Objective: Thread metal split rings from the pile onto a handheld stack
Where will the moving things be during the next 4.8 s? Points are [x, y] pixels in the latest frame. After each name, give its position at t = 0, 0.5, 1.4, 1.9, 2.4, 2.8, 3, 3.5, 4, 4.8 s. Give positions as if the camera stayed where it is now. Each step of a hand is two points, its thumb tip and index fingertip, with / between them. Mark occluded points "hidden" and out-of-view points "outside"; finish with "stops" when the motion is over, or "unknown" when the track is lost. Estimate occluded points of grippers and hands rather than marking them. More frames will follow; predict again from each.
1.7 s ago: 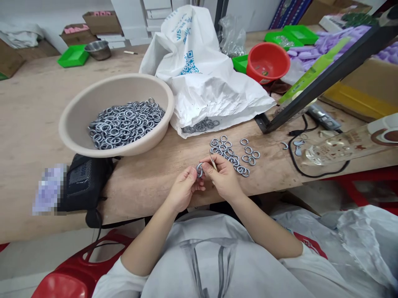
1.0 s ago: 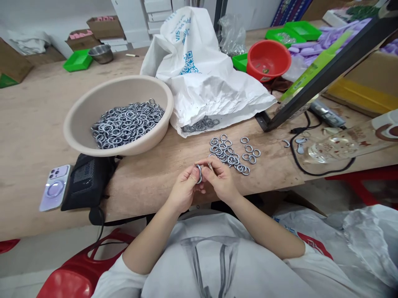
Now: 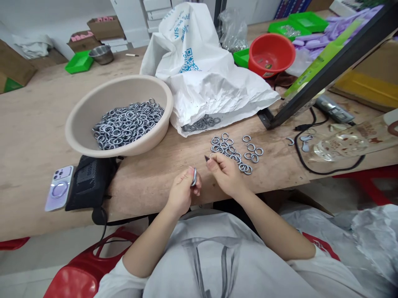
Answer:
small knife with cream handle: [210, 160] [204, 179] [207, 173] [198, 178] [255, 134] [233, 154] [222, 168] [203, 173] [225, 150] [214, 167]
small stack of metal rings: hidden hidden hidden hidden hidden [224, 165] [207, 174] [193, 172] [207, 187] [199, 172]
left hand: [195, 167]/[198, 187] [185, 166]/[198, 182] [196, 169]/[200, 179] [192, 171]/[195, 180] [128, 127]/[124, 118] [204, 164]/[212, 177] [207, 167]/[206, 182] [194, 166]/[194, 181] [207, 179]/[204, 196] [200, 168]/[202, 180]
right hand: [205, 161]/[208, 168] [192, 181]/[191, 175] [197, 174]/[198, 170] [193, 181]/[202, 191] [246, 135]/[251, 135] [221, 155]/[221, 156] [208, 174]/[207, 172] [197, 174]/[202, 178] [225, 149]/[227, 157] [199, 166]/[204, 171]

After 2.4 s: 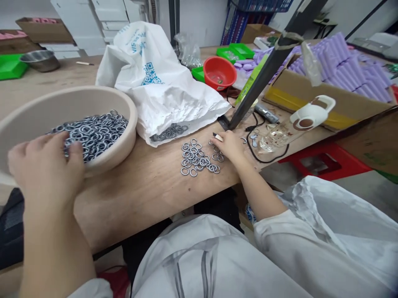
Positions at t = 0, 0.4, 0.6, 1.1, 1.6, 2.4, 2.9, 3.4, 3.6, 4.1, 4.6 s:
small knife with cream handle: [218, 137] [200, 158] [192, 172] [176, 180] [195, 155] [185, 173] [171, 188] [176, 188] [198, 155] [230, 147] [183, 178]
small stack of metal rings: hidden [194, 169] [179, 181] [165, 182] [181, 193] [172, 180] [164, 183] [172, 183] [184, 195] [171, 190] [173, 185]
left hand: [83, 145]/[78, 135] [175, 172]/[186, 182] [177, 174]/[180, 189] [165, 176]/[168, 190] [179, 186]/[180, 203] [171, 176]/[176, 188] [161, 175]/[164, 190] [170, 176]/[169, 195] [180, 183]/[178, 208] [176, 180]/[178, 180] [173, 179]/[178, 188]
right hand: [211, 139]/[215, 139] [190, 161]/[191, 161] [179, 180]/[179, 179] [169, 183]/[176, 186] [193, 154]/[198, 161] [170, 174]/[176, 178] [164, 194]/[175, 195] [169, 195]/[184, 197] [196, 156]/[202, 169] [221, 150]/[224, 149] [170, 182]/[174, 179]

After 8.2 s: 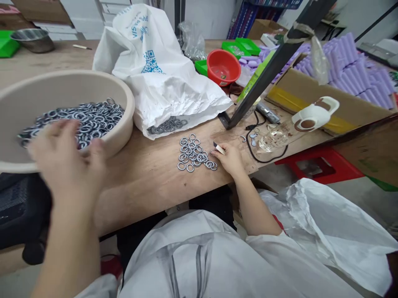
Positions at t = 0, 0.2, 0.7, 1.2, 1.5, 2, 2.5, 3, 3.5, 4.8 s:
small knife with cream handle: [219, 148] [194, 160] [178, 169] [167, 182] [173, 172] [184, 155] [170, 166] [167, 176] [182, 155] [170, 180]
small stack of metal rings: hidden [184, 169] [165, 177] [161, 178] [168, 182] [159, 177] [161, 181] [160, 179] [167, 190] [161, 180]
left hand: [118, 147]/[108, 130] [167, 168]/[172, 175] [166, 171]/[170, 183] [158, 169]/[162, 190] [167, 175]/[168, 198] [162, 175]/[166, 172] [159, 170]/[169, 183] [158, 169]/[162, 188] [164, 179]/[168, 198] [161, 168]/[163, 183]
right hand: [209, 152]/[212, 152] [185, 165]/[189, 164] [162, 176]/[167, 174] [165, 183]/[172, 191] [173, 169]/[181, 180] [182, 157]/[182, 157] [158, 172]/[164, 175] [164, 176]/[171, 185] [177, 159]/[183, 165] [164, 182]/[172, 186]

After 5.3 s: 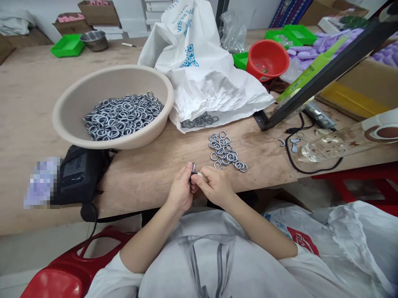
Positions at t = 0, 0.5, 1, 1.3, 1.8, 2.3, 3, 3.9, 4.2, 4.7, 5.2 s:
small knife with cream handle: [198, 174] [203, 157] [214, 154] [207, 168] [209, 166] [200, 175] [220, 165] [206, 177] [207, 170] [219, 150] [209, 163]
small stack of metal rings: [193, 171] [191, 171] [186, 176] [196, 177] [196, 182] [195, 180] hidden hidden hidden hidden hidden
small stack of metal rings: hidden hidden hidden hidden hidden hidden [211, 167] [199, 172] [204, 177] [197, 172] [198, 175]
left hand: [194, 160]/[191, 175] [192, 162]/[190, 180] [190, 165]/[193, 168] [194, 163]/[199, 171] [197, 165]/[197, 184] [198, 167]/[196, 185] [139, 127]/[147, 137] [201, 166]/[198, 180] [207, 173]/[202, 187] [201, 170]/[202, 167] [200, 163]/[202, 180]
right hand: [193, 174]/[202, 184] [204, 157]/[210, 168] [210, 156]/[211, 157] [197, 166]/[199, 172] [200, 166]/[200, 169] [198, 173]/[208, 183] [214, 165]/[215, 170] [203, 177]/[206, 182] [206, 170]/[212, 180] [217, 153]/[217, 150] [200, 166]/[199, 167]

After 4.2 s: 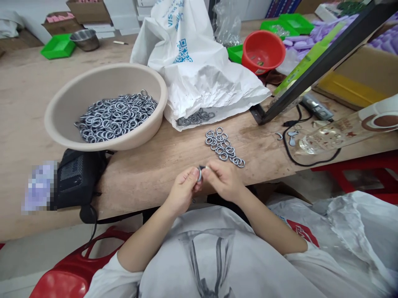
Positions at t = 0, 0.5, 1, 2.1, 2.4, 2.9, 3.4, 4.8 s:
small knife with cream handle: [204, 167] [216, 147] [205, 160] [197, 174] [192, 168] [202, 139] [201, 164] [213, 141]
small stack of metal rings: [200, 175] [194, 170] [194, 173] [191, 170] [187, 167] [185, 173] [191, 177] [185, 174]
left hand: [203, 171]/[199, 185] [197, 168]/[198, 165] [196, 160]/[199, 178] [192, 160]/[189, 177] [190, 161]/[187, 179] [188, 166]/[192, 162] [192, 161]/[193, 178] [188, 162]/[192, 165]
right hand: [202, 167]/[209, 177] [214, 150]/[214, 147] [196, 163]/[196, 165] [191, 177]/[204, 184] [191, 163]/[199, 173] [196, 143]/[197, 146] [189, 167]/[190, 163] [206, 144]/[207, 144]

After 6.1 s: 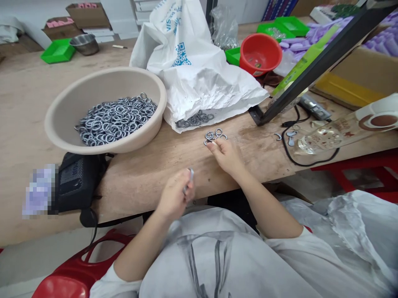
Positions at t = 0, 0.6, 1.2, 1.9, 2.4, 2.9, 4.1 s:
small knife with cream handle: [211, 142] [208, 154] [200, 170] [198, 161] [209, 134] [200, 158] [195, 174]
small stack of metal rings: hidden [197, 165] [192, 168] [193, 175] [183, 172] [193, 162] [189, 169]
left hand: [190, 166]/[188, 184] [184, 156]/[191, 170] [190, 161]/[190, 181] [193, 169]/[190, 191] [185, 166]/[187, 166] [192, 161]/[193, 166] [190, 159]/[187, 176]
right hand: [205, 145]/[210, 151] [198, 157]/[198, 161] [192, 174]/[199, 177] [200, 158]/[204, 171] [208, 137]/[208, 138] [190, 162]/[196, 159] [189, 176]/[200, 183]

